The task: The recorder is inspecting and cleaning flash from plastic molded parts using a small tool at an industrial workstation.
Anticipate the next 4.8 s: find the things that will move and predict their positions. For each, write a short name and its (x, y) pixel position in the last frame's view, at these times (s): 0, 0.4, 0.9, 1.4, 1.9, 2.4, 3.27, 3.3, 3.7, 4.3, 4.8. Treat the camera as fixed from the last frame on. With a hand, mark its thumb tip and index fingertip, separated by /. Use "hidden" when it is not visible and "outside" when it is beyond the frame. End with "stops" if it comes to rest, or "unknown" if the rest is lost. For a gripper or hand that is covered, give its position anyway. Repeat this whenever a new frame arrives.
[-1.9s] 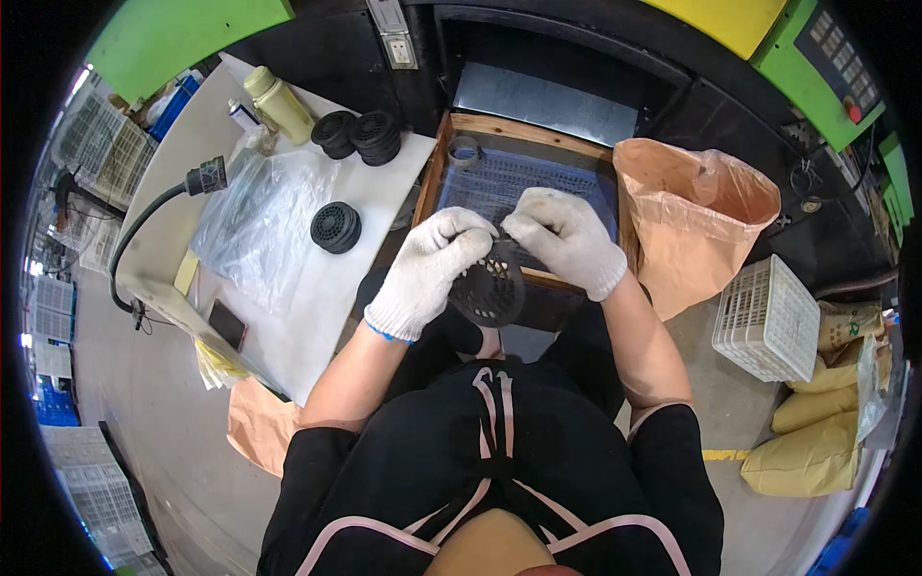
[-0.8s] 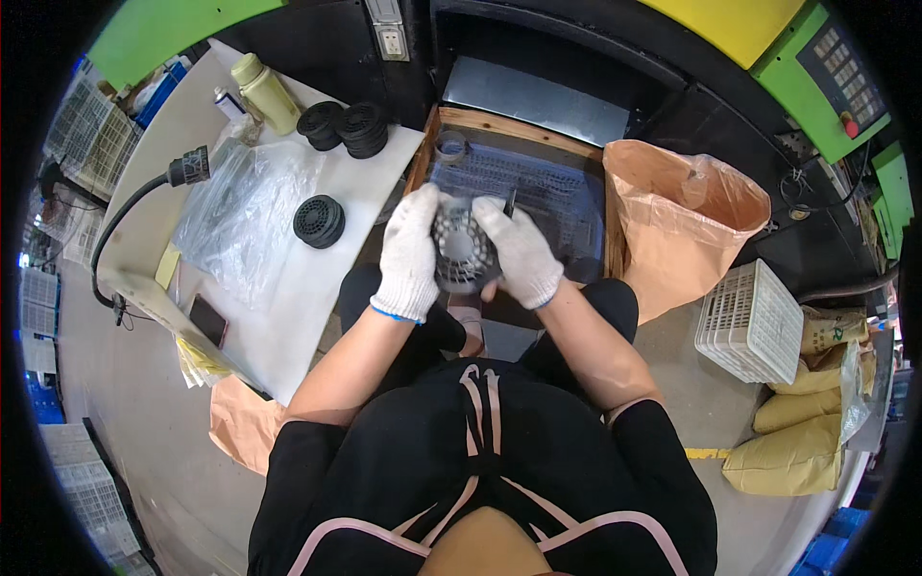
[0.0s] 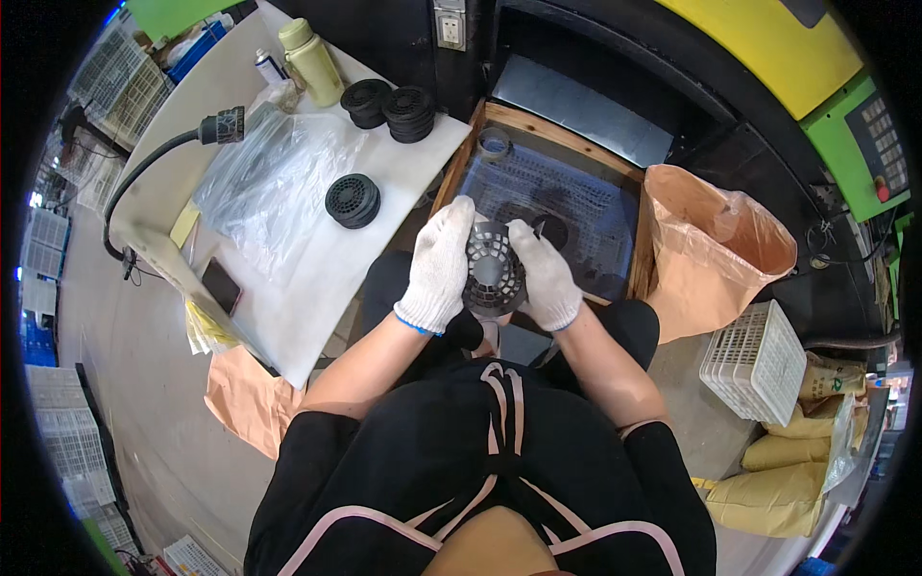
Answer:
black perforated plastic disc: (491, 269) (489, 252) (470, 255) (350, 204) stops
black perforated plastic disc: (549, 232) (549, 232) (549, 232) (549, 232) (537, 244) (498, 239) (490, 242) (490, 247) (488, 239) (503, 221) (483, 266)
small pink trimming knife: (537, 233) (529, 232) (518, 231) (538, 236) (542, 225) (547, 209) (545, 214) (545, 214) (544, 217) (563, 206) (529, 221)
left hand: (461, 204)/(484, 224) (469, 226)/(479, 223) (452, 200)/(451, 220) (347, 189)/(337, 177) (457, 283)/(460, 274) (480, 246)/(490, 230) (460, 221)/(475, 234) (470, 230)/(479, 237) (439, 208)/(465, 216) (451, 225)/(471, 210) (459, 227)/(470, 221)
right hand: (510, 226)/(486, 247) (509, 221)/(502, 232) (504, 225)/(478, 246) (523, 233)/(519, 244) (534, 240)/(553, 216) (523, 205)/(516, 218) (505, 222)/(498, 239) (501, 227)/(499, 242) (507, 215)/(499, 230) (544, 190)/(524, 200) (502, 217)/(492, 235)

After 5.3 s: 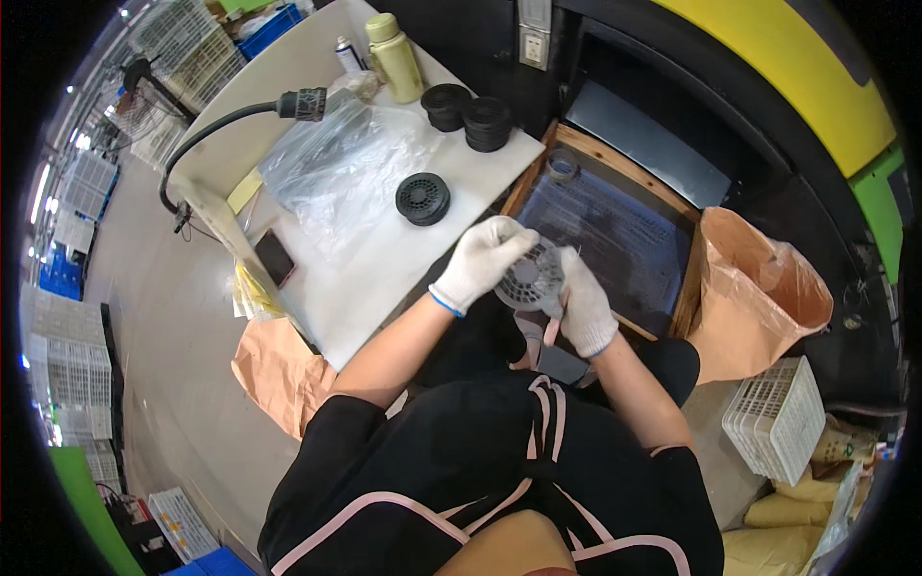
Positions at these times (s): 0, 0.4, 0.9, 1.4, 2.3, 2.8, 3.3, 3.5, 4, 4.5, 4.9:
black perforated plastic disc: (529, 272) (423, 200) (473, 218) hidden hidden hidden hidden hidden hidden hidden hidden
stack of black plastic discs: (422, 199) (425, 203) (474, 221) (461, 222) (509, 361) stops
small pink trimming knife: (555, 323) (553, 322) (502, 232) (495, 226) (583, 342) (575, 344) (574, 339) (572, 343) (568, 339) (566, 345) (563, 345)
left hand: (522, 230)/(521, 234) (420, 197)/(400, 184) (464, 224)/(451, 193) (461, 227)/(450, 205) (482, 313)/(533, 320) (474, 312)/(525, 319) (467, 314)/(525, 315) (467, 314)/(525, 317) (465, 316)/(522, 316) (461, 316)/(521, 318) (457, 312)/(517, 315)
right hand: (563, 254)/(540, 265) (536, 321)/(529, 320) (473, 226)/(478, 229) (473, 234)/(485, 208) (556, 339)/(530, 327) (550, 347)/(530, 326) (552, 349)/(536, 321) (549, 349)/(528, 325) (547, 348)/(535, 325) (543, 356)/(523, 336) (541, 357)/(520, 331)

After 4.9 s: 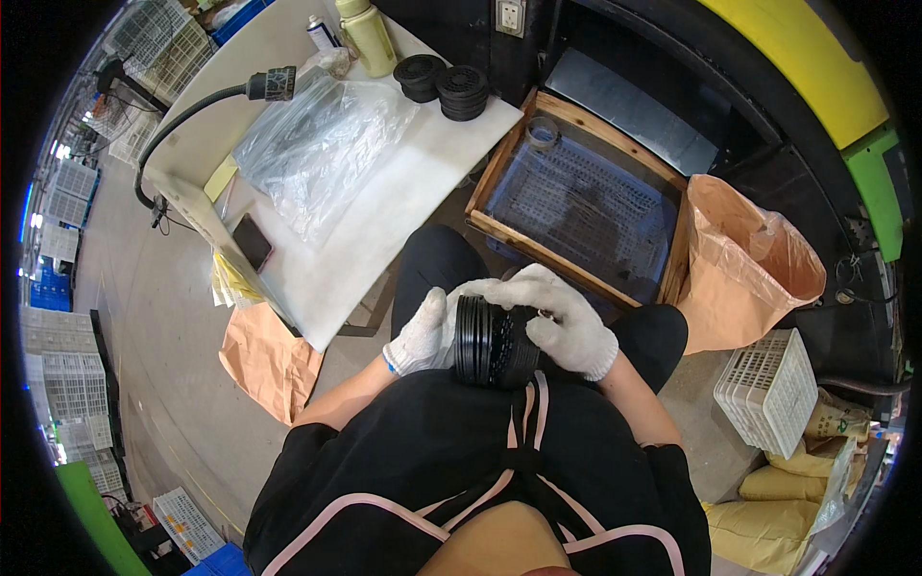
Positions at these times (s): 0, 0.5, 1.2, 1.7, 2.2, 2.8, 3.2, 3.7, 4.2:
stack of black plastic discs: (493, 341) (493, 343) (493, 341) (492, 341) (493, 343) (494, 344) (492, 346) (500, 343) (430, 188)
small pink trimming knife: (546, 315) (548, 316) (543, 315) (547, 312) (536, 318) (531, 319) (523, 321) (552, 296) (572, 278)
left hand: (433, 284)/(498, 285) (431, 285)/(497, 289) (430, 283)/(495, 278) (424, 285)/(492, 284) (430, 290)/(497, 274) (429, 291)/(495, 273) (429, 292)/(494, 271) (487, 337)/(507, 286) (424, 175)/(429, 170)
right hand: (524, 328)/(500, 302) (520, 331)/(494, 304) (521, 329)/(488, 300) (521, 331)/(493, 299) (519, 338)/(483, 299) (507, 341)/(484, 303) (510, 346)/(472, 300) (505, 335)/(490, 296) (550, 277)/(543, 275)

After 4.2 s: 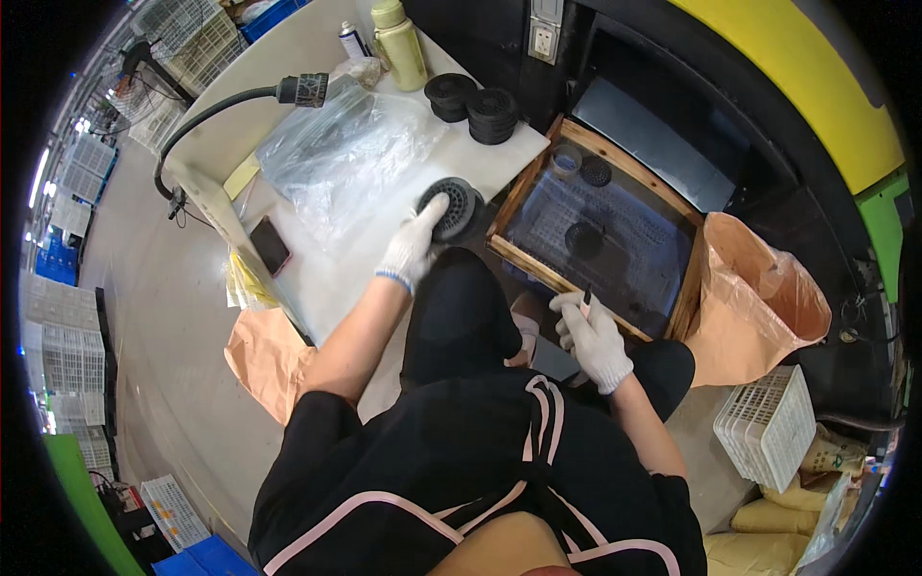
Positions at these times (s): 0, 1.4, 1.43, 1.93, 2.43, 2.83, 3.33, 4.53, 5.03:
stack of black plastic discs: (451, 210) (441, 165) stops
black perforated plastic disc: (583, 239) (619, 244) (620, 242) (600, 279) (569, 248) (576, 291) (561, 275) (440, 161) (440, 161)
small pink trimming knife: (585, 310) (660, 232) (685, 237) hidden hidden hidden (623, 259) hidden (633, 192)
left hand: (446, 198)/(451, 192) (604, 249)/(612, 227) (611, 247)/(614, 230) (602, 245)/(602, 245) (565, 202)/(568, 206) (586, 222)/(587, 237) (531, 215)/(548, 221) (498, 194)/(502, 182) (557, 194)/(562, 184)
right hand: (565, 307)/(557, 305) (649, 226)/(635, 238) (667, 228)/(650, 236) (669, 252)/(659, 248) (638, 284)/(631, 289) (617, 250)/(587, 258) (593, 249)/(579, 249) (578, 186)/(591, 164) (613, 183)/(611, 195)

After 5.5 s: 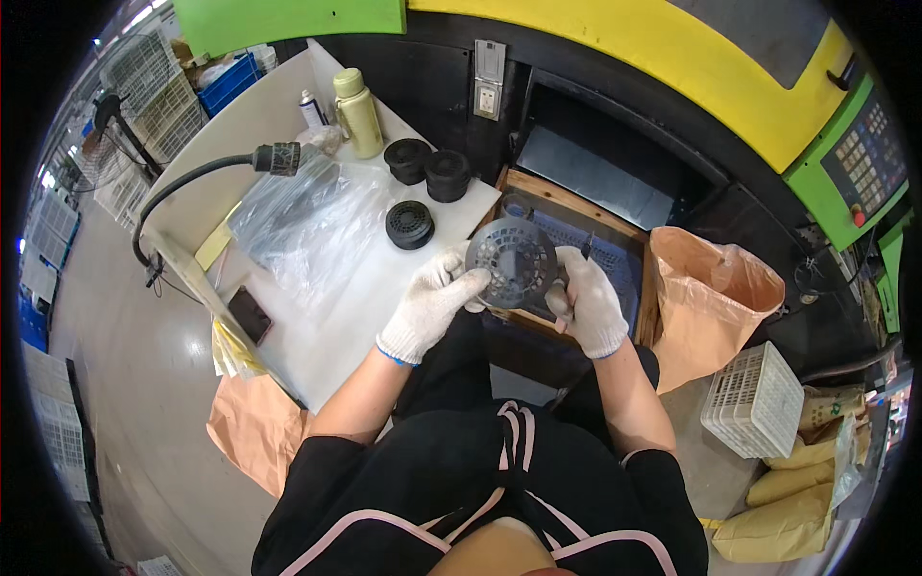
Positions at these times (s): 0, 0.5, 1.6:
black perforated plastic disc: (511, 264) (498, 270) (515, 292)
small pink trimming knife: (583, 258) (587, 295) (573, 282)
left hand: (486, 271)/(492, 253) (470, 282)/(482, 266) (486, 256)/(494, 247)
right hand: (571, 253)/(542, 273) (568, 291)/(547, 297) (550, 277)/(538, 291)

